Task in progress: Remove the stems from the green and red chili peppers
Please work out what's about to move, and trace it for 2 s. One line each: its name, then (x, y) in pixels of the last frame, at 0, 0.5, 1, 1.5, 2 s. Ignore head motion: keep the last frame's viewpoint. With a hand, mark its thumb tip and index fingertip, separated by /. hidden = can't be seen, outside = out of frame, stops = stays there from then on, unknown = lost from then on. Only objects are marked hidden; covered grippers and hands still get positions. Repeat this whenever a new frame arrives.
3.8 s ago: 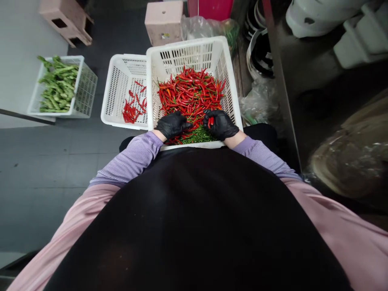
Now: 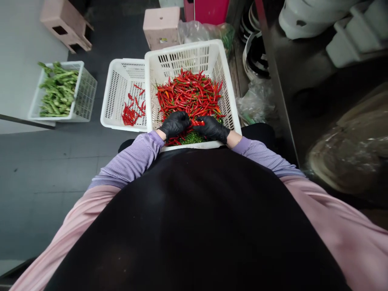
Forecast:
bunch of red chili peppers: (199, 123) (216, 125) (208, 122) (196, 119) (211, 124)
left hand: (189, 121)/(189, 124) (189, 132)/(189, 131) (197, 127)/(194, 127) (185, 118)/(182, 123) (179, 130)/(182, 132)
right hand: (188, 128)/(191, 127) (210, 116)/(210, 111) (194, 119)/(202, 121) (184, 118)/(193, 117) (203, 114)/(206, 113)

